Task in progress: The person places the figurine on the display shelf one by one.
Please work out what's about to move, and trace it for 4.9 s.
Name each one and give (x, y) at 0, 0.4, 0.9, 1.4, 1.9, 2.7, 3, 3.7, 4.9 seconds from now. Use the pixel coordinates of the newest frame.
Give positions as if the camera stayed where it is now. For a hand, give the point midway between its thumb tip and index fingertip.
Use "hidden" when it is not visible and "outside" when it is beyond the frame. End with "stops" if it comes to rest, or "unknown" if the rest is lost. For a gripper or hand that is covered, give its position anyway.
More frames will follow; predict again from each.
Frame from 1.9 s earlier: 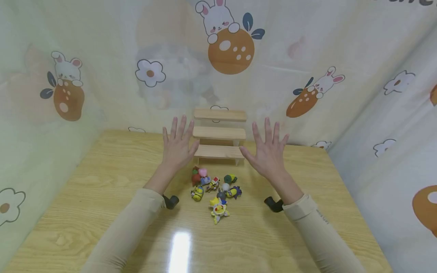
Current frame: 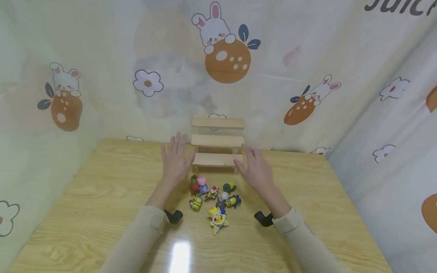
yellow and dark green minion figurine: (229, 187) (229, 187) (229, 187) (228, 186) (231, 183) (234, 181) (235, 181) (234, 184) (235, 180)
left hand: (198, 143) (196, 147) (199, 153) (202, 156) stops
right hand: (245, 153) (239, 170) (233, 185) (232, 187) (234, 183) (238, 178) (238, 180) (237, 184) (238, 179)

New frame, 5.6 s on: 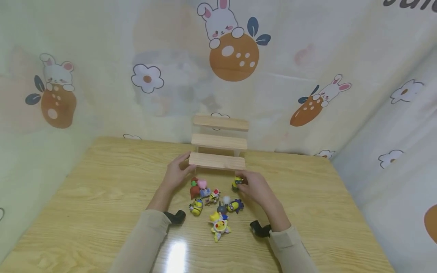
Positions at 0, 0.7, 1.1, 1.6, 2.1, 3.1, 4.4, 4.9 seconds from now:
yellow and dark green minion figurine: (238, 182) (227, 150) (214, 121) (204, 116) stops
right hand: (242, 179) (233, 147) (220, 119) (211, 113) (209, 115) (208, 116) (218, 154) (213, 168)

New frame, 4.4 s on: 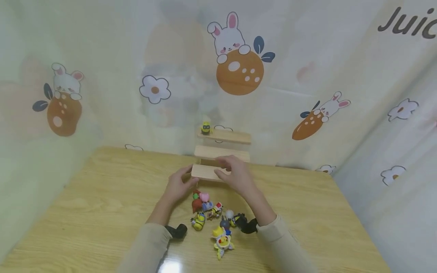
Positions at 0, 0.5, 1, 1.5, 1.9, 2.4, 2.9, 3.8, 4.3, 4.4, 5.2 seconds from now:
pink pig figurine: (205, 197) (205, 197) (205, 197) (206, 197) (212, 192) (220, 194) (219, 194) (217, 192) (219, 195) stops
right hand: (222, 164) (216, 178) (211, 194) (212, 197) (220, 189) (227, 188) (225, 191) stops

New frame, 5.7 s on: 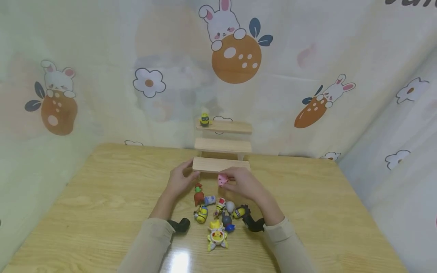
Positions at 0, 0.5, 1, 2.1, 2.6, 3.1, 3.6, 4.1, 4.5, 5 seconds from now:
pink pig figurine: (223, 180) (224, 142) (220, 121) stops
right hand: (227, 180) (228, 143) (224, 121) (229, 125) (234, 164) (220, 185) (214, 198) (215, 198) (218, 193) (216, 198)

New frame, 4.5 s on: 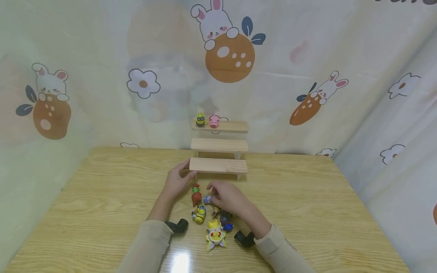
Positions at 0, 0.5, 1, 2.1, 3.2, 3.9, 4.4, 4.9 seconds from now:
small light blue figurine: (208, 199) (208, 200) (212, 192) (229, 169) (229, 173) (231, 152) (228, 123) (224, 122)
right hand: (216, 193) (213, 198) (215, 190) (231, 168) (232, 169) (234, 150) (233, 123) (230, 122)

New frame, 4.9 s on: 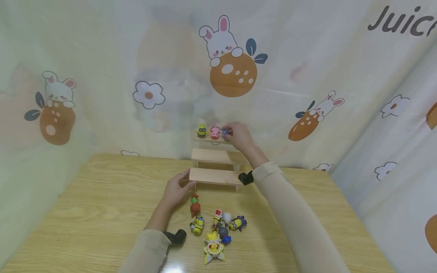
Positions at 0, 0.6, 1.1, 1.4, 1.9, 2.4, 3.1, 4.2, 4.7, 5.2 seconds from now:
red-brown and green figurine: (195, 206) (195, 206) (195, 206) (195, 206) (195, 206) (195, 206) (194, 203) (202, 200) (208, 196) (209, 196)
right hand: (231, 133) (230, 132) (232, 131) (240, 140) (229, 182) (214, 199) (205, 210) (207, 202) (214, 193) (216, 194)

